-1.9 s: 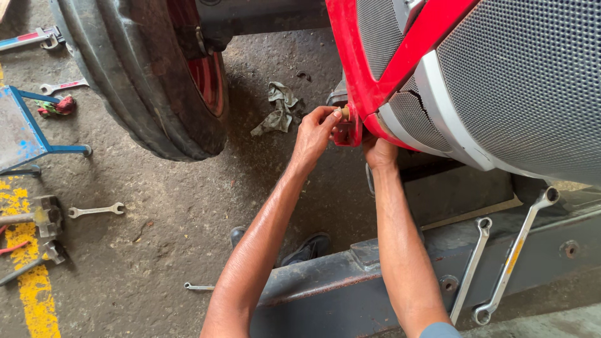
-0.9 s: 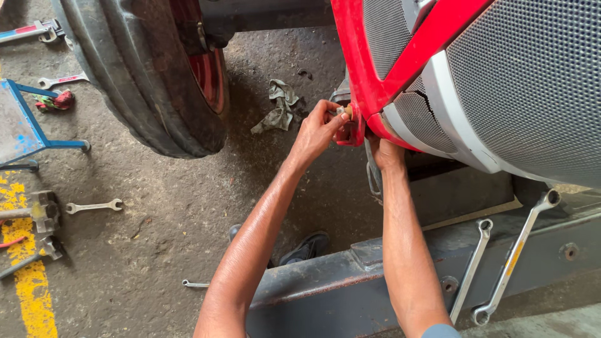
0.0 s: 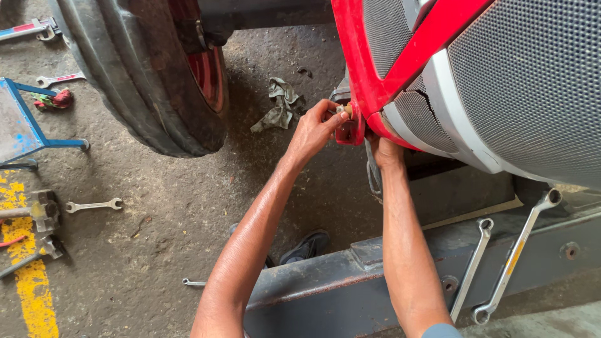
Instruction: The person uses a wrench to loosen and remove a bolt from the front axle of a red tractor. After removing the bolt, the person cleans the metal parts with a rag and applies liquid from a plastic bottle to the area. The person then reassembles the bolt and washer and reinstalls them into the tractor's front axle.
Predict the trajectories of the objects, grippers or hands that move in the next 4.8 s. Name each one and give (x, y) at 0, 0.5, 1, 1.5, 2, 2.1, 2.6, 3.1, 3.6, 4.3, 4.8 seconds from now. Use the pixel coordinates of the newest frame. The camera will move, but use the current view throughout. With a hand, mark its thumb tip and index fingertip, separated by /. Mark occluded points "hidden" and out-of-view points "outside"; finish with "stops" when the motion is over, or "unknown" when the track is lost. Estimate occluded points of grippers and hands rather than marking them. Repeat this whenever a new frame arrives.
brass-sleeved bolt: (345, 110) (341, 108) (345, 113) (271, 155) (306, 309) outside outside outside outside outside outside
small dark washer: hidden hidden hidden hidden (362, 330) outside outside (368, 313) (355, 295) outside outside
left hand: (345, 113)/(340, 113) (343, 112)/(337, 107) (346, 115)/(335, 110) (261, 156)/(271, 166) (294, 326)/(314, 314) outside outside outside outside outside outside
right hand: (381, 115)/(377, 111) (373, 126)/(367, 120) (355, 139)/(354, 133) (355, 139)/(358, 136) (386, 329)/(375, 323) outside outside (371, 308)/(366, 301) (356, 283)/(360, 277) outside outside

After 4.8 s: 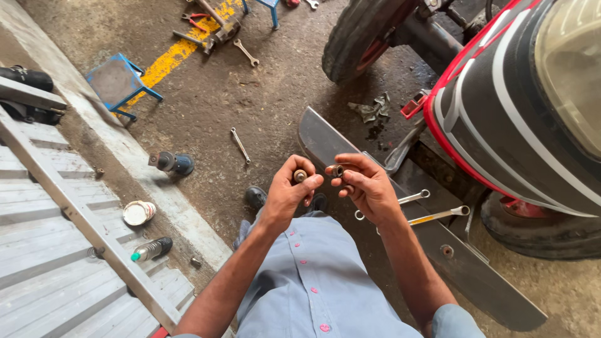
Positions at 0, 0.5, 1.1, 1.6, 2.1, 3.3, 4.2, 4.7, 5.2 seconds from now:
brass-sleeved bolt: (300, 176) (309, 184) (318, 183) (313, 179) (312, 184) (320, 188) (310, 188) (226, 213) (216, 230)
metal nut: (338, 171) (329, 177) (331, 176) (327, 170) (330, 174) (341, 180) (326, 177) (259, 204) (223, 218)
left hand: (320, 177)/(314, 171) (332, 189)/(331, 170) (332, 189)/(335, 170) (331, 182)/(331, 162) (332, 184)/(332, 164) (342, 193)/(344, 170) (330, 188)/(329, 169) (237, 212)/(236, 205) (223, 223)/(223, 217)
right hand: (350, 171)/(342, 158) (343, 178)/(344, 167) (354, 182)/(339, 177) (356, 178)/(359, 167) (359, 180)/(354, 173) (352, 178)/(346, 177) (362, 167)/(359, 172) (314, 188)/(314, 192) (265, 196)/(266, 201)

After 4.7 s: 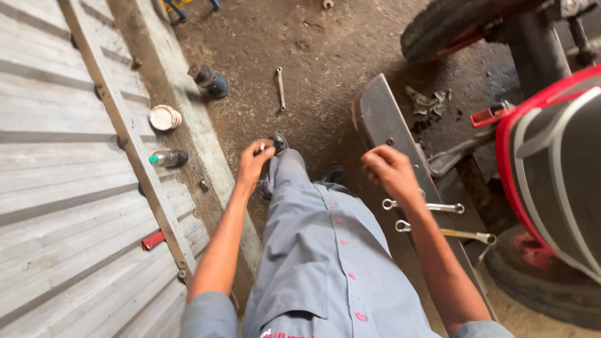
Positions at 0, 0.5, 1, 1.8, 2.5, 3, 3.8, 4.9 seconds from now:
brass-sleeved bolt: (260, 148) (244, 162) (308, 119) (342, 136) (354, 138) (360, 142) (349, 129) (334, 135)
metal nut: (307, 152) (255, 152) (329, 118) (366, 134) (375, 136) (378, 134) (372, 151) hidden
dark blue-grey rag: hidden hidden (344, 111) (375, 157) (380, 164) (393, 163) (410, 133) (390, 190)
left hand: (272, 151)/(272, 144) (254, 157)/(255, 151) (328, 128)/(332, 116) (367, 148)/(368, 129) (375, 147)/(378, 130) (376, 145)/(382, 127) (365, 137)/(366, 151) (352, 144)/(353, 136)
right hand: (367, 156)/(364, 161) (311, 146)/(309, 152) (386, 83)/(383, 81) (387, 138)/(393, 129) (383, 145)/(390, 135) (386, 143)/(388, 133) (418, 139)/(418, 131) (402, 151)/(398, 147)

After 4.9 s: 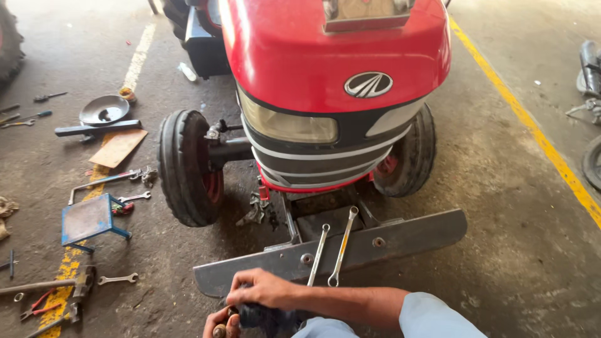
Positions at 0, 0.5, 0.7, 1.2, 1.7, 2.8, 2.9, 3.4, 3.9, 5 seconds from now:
brass-sleeved bolt: (220, 331) (215, 333) (242, 324) outside (208, 331) hidden hidden (231, 331) hidden hidden
metal nut: hidden (236, 309) (240, 280) (255, 278) hidden (280, 269) (281, 270) (287, 276) stops
dark blue-grey rag: (263, 317) (273, 312) (264, 313) (235, 317) (221, 309) outside outside (239, 304) (231, 308) (233, 316)
left hand: (235, 315)/(230, 309) (230, 317)/(235, 315) (261, 322)/(260, 306) outside (225, 321)/(222, 316) (217, 314)/(219, 312) (217, 313)/(219, 311) (217, 303)/(220, 300) (218, 297)/(223, 292) (216, 301)/(224, 293)
right hand: (232, 301)/(231, 299) (243, 312)/(237, 303) (245, 283)/(238, 283) (264, 270)/(251, 282) (238, 311)/(233, 306) (282, 281)/(280, 274) (276, 285)/(275, 274) (241, 301)/(234, 302) (233, 308)/(231, 309) (247, 330)/(234, 319)

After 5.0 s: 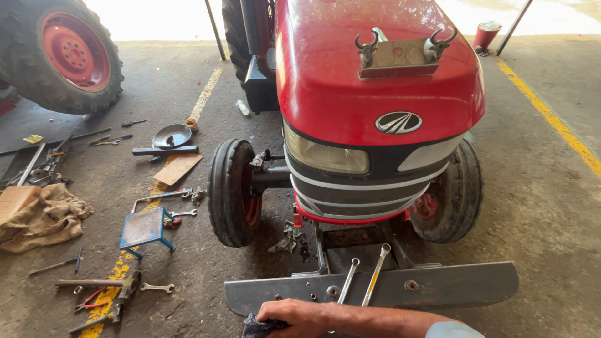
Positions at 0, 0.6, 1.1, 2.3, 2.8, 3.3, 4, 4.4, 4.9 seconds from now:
brass-sleeved bolt: hidden hidden hidden hidden (268, 284) (235, 291) stops
dark blue-grey rag: (259, 327) (257, 328) hidden outside outside outside outside outside outside
left hand: (246, 312)/(254, 306) (230, 309)/(239, 301) (208, 319)/(218, 303) outside outside outside outside outside outside
right hand: (270, 337)/(260, 326) (261, 335)/(255, 330) (264, 318)/(266, 321) (254, 289)/(262, 281) (265, 289)/(265, 271) outside outside outside outside

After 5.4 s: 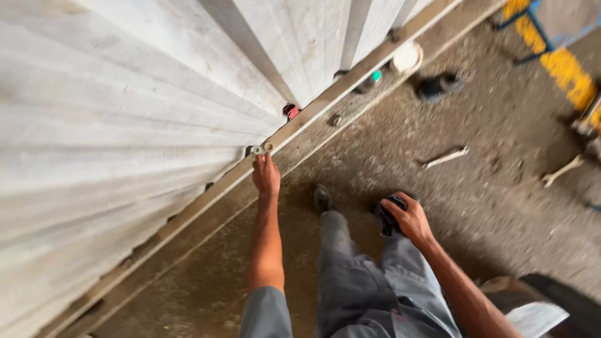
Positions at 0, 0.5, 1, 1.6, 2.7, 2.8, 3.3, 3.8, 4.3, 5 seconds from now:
dark blue-grey rag: (390, 213) (358, 208) (353, 214) (363, 214) (351, 77) (356, 71) (387, 150) (420, 234) (456, 325) outside
plastic bottle with green cap: (367, 82) (367, 82) (367, 82) (367, 82) (373, 96) (377, 96) (401, 207) outside outside outside
pair of small metal washers: (262, 148) (265, 136) (254, 138) (316, 162) hidden hidden hidden hidden hidden hidden
left hand: (272, 161)/(267, 153) (274, 143)/(270, 143) (258, 135)/(251, 139) (311, 161)/(314, 158) (370, 98)/(367, 95) (370, 95)/(366, 92) (399, 196)/(402, 187) outside outside outside
right hand: (385, 201)/(386, 204) (355, 192)/(355, 196) (355, 195)/(350, 203) (370, 199)/(365, 200) (394, 190)/(392, 188) (391, 186)/(390, 186) (377, 208)/(420, 211) outside outside outside

